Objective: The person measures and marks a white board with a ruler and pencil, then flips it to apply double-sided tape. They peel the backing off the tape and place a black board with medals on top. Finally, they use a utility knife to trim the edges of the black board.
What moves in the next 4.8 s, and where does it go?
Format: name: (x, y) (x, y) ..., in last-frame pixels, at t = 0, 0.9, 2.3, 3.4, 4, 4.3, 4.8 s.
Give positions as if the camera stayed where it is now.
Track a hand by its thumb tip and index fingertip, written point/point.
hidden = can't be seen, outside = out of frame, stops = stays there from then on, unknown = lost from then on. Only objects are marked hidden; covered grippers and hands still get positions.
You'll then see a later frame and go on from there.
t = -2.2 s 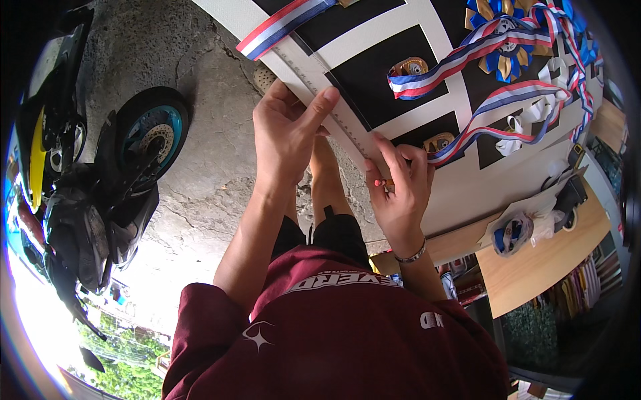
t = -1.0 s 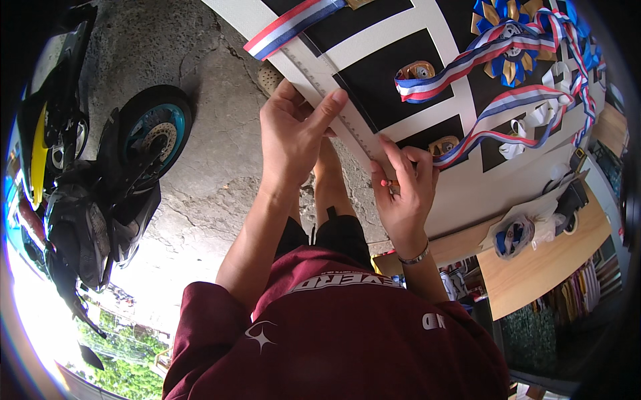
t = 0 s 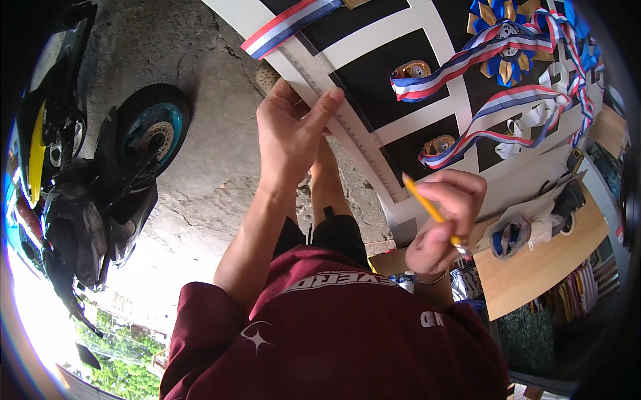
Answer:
yellow pencil: (433, 212) (404, 118) (375, 111) (392, 122) (401, 135) (405, 141) (406, 142)
right hand: (440, 218)/(424, 177) (371, 128)/(373, 105) (364, 138)/(356, 124) (369, 127)/(377, 103) (378, 137)/(386, 117) (385, 144)/(391, 126) (387, 146)/(391, 128)

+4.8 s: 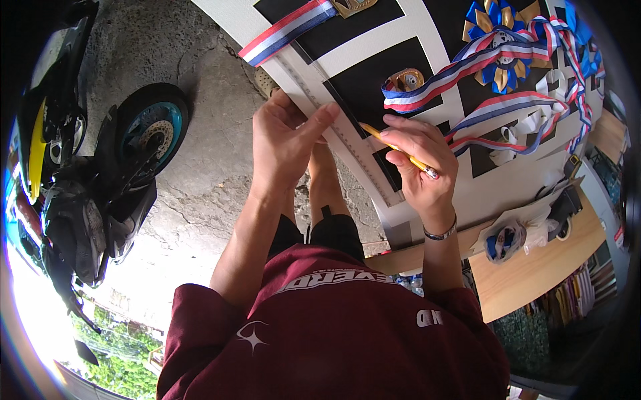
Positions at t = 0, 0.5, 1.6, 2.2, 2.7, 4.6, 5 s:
clear plastic ruler: (329, 117) (329, 117) (329, 117) (322, 118) (306, 145) (263, 46) (265, 42)
yellow pencil: (399, 149) (386, 132) (399, 147) (382, 189) (368, 213) (334, 142) (336, 137)
gold medal with striped ribbon: (309, 19) (309, 19) (309, 19) (309, 19) (295, 28) outside outside
left hand: (335, 106)/(323, 99) (336, 106)/(323, 98) (335, 106)/(323, 99) (316, 109)/(305, 99) (224, 102)/(231, 91) (268, 39)/(268, 39) (270, 31)/(270, 36)
right hand: (379, 152)/(384, 135) (364, 136)/(371, 114) (378, 149)/(384, 132) (373, 183)/(389, 158) (370, 213)/(372, 210) (327, 136)/(329, 94) (331, 131)/(332, 88)

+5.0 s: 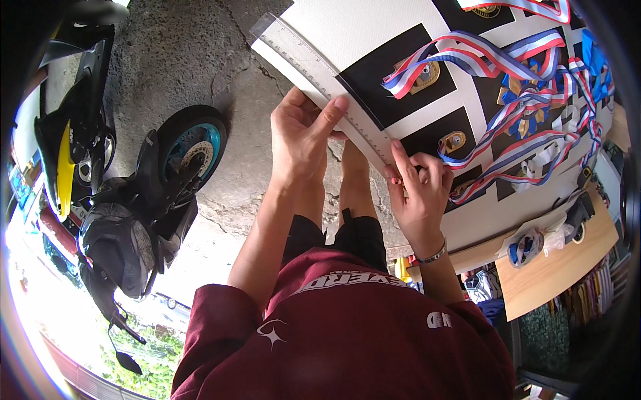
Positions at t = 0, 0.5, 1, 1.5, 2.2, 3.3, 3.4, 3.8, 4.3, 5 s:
yellow pencil: (396, 180) (396, 180) (395, 179) (394, 179) (394, 178) (415, 124) (411, 116) (403, 111) (412, 123) (411, 122)
right hand: (389, 172)/(394, 141) (389, 173)/(393, 141) (387, 173)/(392, 141) (391, 173)/(392, 142) (390, 173)/(392, 141) (400, 128)/(406, 109) (392, 116)/(397, 98) (383, 111)/(386, 95) (393, 119)/(395, 106) (392, 119)/(395, 108)

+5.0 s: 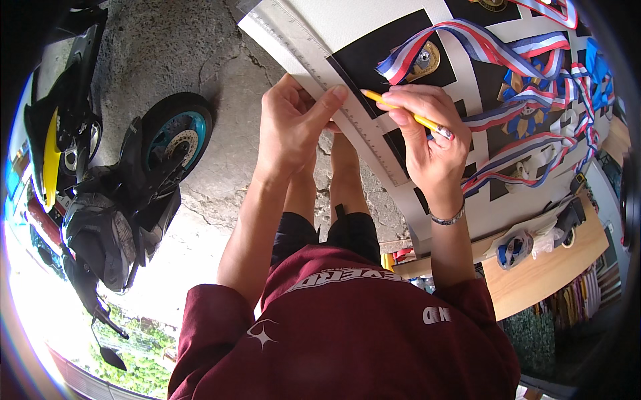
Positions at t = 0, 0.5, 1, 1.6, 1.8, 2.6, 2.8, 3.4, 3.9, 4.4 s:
clear plastic ruler: (332, 90) (332, 91) (332, 90) (332, 92) (328, 92) (406, 301) (419, 318) (445, 308) (451, 305) hidden
yellow pencil: (407, 113) (396, 98) (411, 115) (416, 121) (500, 138) (387, 339) (405, 331) (431, 319) (440, 315) hidden
left hand: (344, 89)/(334, 84) (344, 89)/(333, 84) (342, 88)/(332, 84) (342, 87)/(332, 84) (335, 93)/(329, 89) (382, 305)/(391, 296) (380, 320)/(385, 306) (427, 286)/(421, 279) (466, 276)/(459, 274) (498, 225)/(493, 223)
right hand: (385, 108)/(389, 97) (374, 96)/(378, 81) (387, 108)/(390, 98) (393, 111)/(395, 106) (488, 124)/(473, 114) (371, 318)/(374, 310) (372, 319)/(371, 315) (392, 292)/(391, 290) (440, 308)/(443, 308) (423, 286)/(425, 282)

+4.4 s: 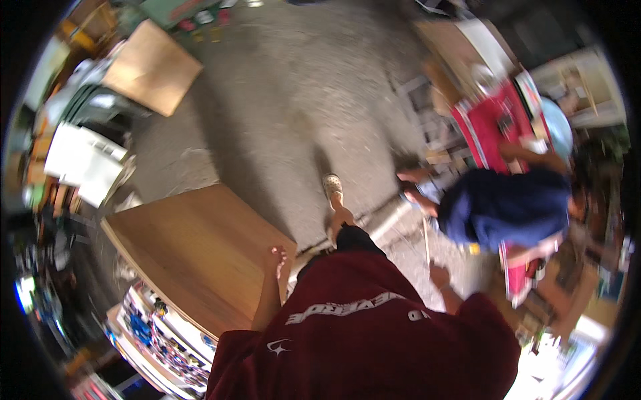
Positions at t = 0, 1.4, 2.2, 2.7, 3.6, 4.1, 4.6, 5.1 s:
clear plastic ruler: hidden (93, 181) (126, 337) (139, 358) stops
white medal display board: (160, 345) (160, 345) (160, 345) (160, 345) (177, 341) (177, 344) (171, 358) (169, 399)
small white eraser: hidden hidden (131, 333) (128, 333) (124, 344) stops
left hand: (279, 244)/(283, 246) (130, 224)/(136, 221) (161, 313)/(164, 312) (160, 313)/(166, 313) (201, 338)/(211, 334) (203, 346)/(208, 342) (196, 364)/(199, 364) outside
right hand: (431, 269)/(431, 260) (95, 170)/(95, 169) (122, 332)/(122, 332) (131, 339)/(133, 345) (168, 362)/(168, 362) (169, 364)/(170, 361) (160, 375)/(164, 373) outside

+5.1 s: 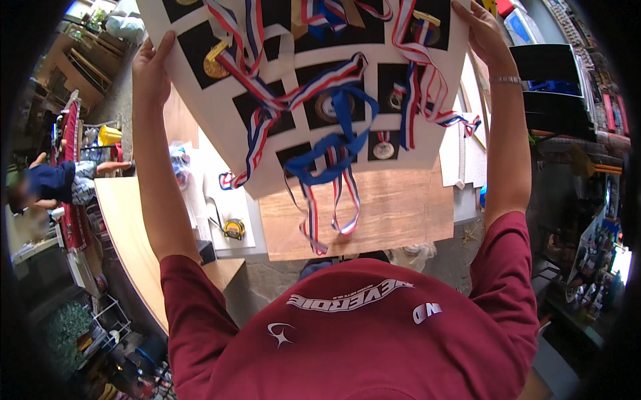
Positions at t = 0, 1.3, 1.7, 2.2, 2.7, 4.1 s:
white medal display board: (320, 55) (347, 65) (351, 196) (343, 201) (341, 192) (341, 192)
left hand: (169, 37)/(172, 28) (201, 108)/(198, 99) (264, 224)/(265, 221) (279, 235)/(285, 228) (407, 198)/(411, 180) (402, 203)/(406, 180)
right hand: (457, 5)/outside (478, 97)/(476, 87) (437, 195)/(433, 191) (431, 199)/(430, 192) (420, 180)/(420, 178) (417, 182)/(417, 179)

